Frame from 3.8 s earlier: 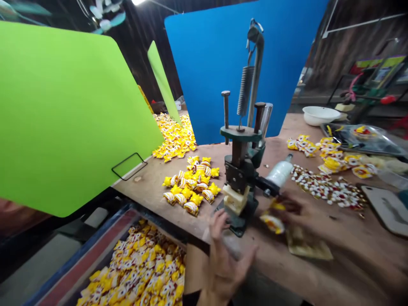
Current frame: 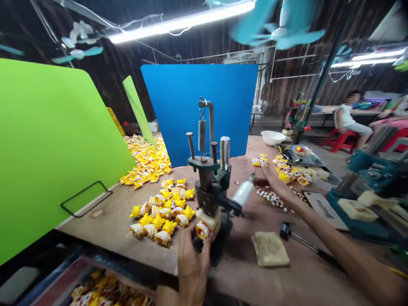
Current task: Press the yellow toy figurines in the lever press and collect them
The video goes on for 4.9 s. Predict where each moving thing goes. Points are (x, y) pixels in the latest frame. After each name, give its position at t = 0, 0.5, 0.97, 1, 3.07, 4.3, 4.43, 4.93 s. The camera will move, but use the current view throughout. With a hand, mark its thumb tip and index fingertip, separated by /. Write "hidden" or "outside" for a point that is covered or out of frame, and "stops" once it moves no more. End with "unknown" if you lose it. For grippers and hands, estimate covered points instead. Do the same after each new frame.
press lever with plastic bottle sleeve: (243, 193) (243, 193) (243, 193) (243, 193) (243, 193) (223, 231) (216, 203) (243, 195)
yellow toy figurine: (203, 229) (162, 199) hidden hidden hidden hidden hidden hidden
yellow toy figurine: hidden hidden hidden hidden hidden hidden (203, 237) (168, 226)
left hand: (214, 236)/(199, 227) (171, 199)/(163, 196) (221, 282)/(201, 258) (218, 279)/(202, 258) (170, 216)/(159, 214) unknown

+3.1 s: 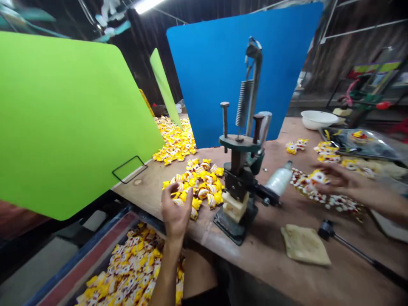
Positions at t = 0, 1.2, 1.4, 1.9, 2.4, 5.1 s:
press lever with plastic bottle sleeve: (279, 181) (257, 219) (250, 189) (278, 183) stops
yellow toy figurine: hidden hidden (230, 218) (196, 202) hidden hidden

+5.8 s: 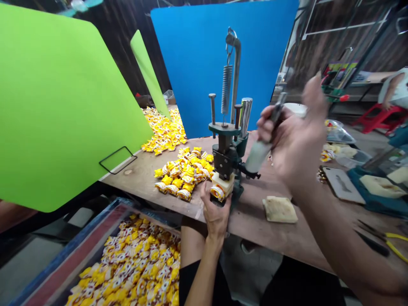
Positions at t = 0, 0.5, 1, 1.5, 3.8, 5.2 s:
press lever with plastic bottle sleeve: (258, 155) (256, 160) (256, 160) (256, 160) (256, 160) (240, 190)
yellow toy figurine: (218, 193) (214, 190) (186, 177) hidden hidden hidden
yellow toy figurine: hidden hidden (294, 143) (237, 208) hidden hidden
left hand: (228, 195)/(206, 183) (222, 192)/(211, 184) (195, 171)/(185, 170) (237, 227)/(225, 211) (185, 183)/(167, 176) unknown
right hand: (291, 112)/(267, 125) (287, 135)/(289, 145) (286, 145)/(288, 142) (242, 209)/(240, 199) unknown

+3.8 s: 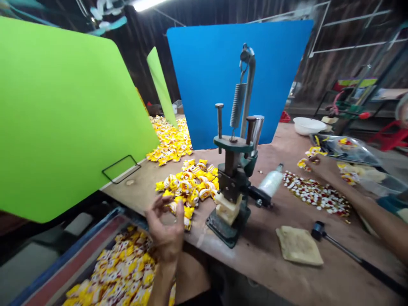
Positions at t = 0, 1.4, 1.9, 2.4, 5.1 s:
press lever with plastic bottle sleeve: (270, 183) (257, 229) (275, 186) stops
yellow toy figurine: hidden hidden (216, 217) (197, 175) hidden
yellow toy figurine: hidden hidden hidden (313, 168) (196, 190)

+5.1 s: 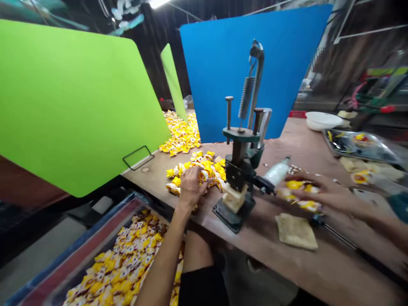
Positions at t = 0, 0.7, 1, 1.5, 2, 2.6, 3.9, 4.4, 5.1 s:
press lever with plastic bottle sleeve: (276, 174) (276, 174) (276, 174) (276, 174) (264, 197) (279, 173) hidden (282, 176) (282, 176)
yellow toy figurine: hidden (262, 241) (237, 218) (228, 202) (227, 205) (198, 177) hidden hidden hidden
yellow toy figurine: hidden (269, 201) (269, 201) (269, 201) (269, 201) (270, 203) hidden (223, 192) hidden
yellow toy figurine: (361, 178) (361, 178) (361, 178) (361, 178) (361, 178) (361, 178) (361, 178) (339, 176) (316, 174)
left hand: (208, 176)/(203, 171) (262, 257)/(247, 231) (237, 236)/(226, 218) (241, 209)/(222, 192) (240, 207)/(229, 195) (207, 179)/(199, 171) unknown

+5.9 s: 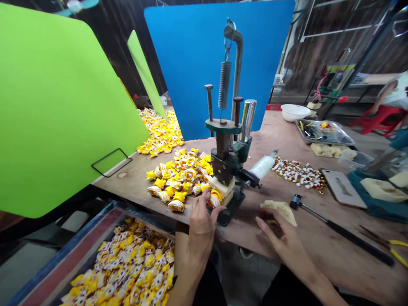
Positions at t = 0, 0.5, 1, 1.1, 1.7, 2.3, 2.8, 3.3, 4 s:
press lever with plastic bottle sleeve: (262, 167) (264, 168) (269, 169) (274, 156) (271, 161) stops
yellow toy figurine: (215, 198) (215, 198) (218, 203) (218, 195) (227, 197) (228, 197) (165, 237) hidden hidden
left hand: (222, 204)/(213, 194) (231, 197)/(204, 179) (204, 215)/(192, 207) (232, 196)/(209, 186) (239, 194)/(216, 185) (235, 200)/(222, 192) (170, 223)/(159, 211) (188, 202)/(176, 186) (189, 201)/(180, 182)

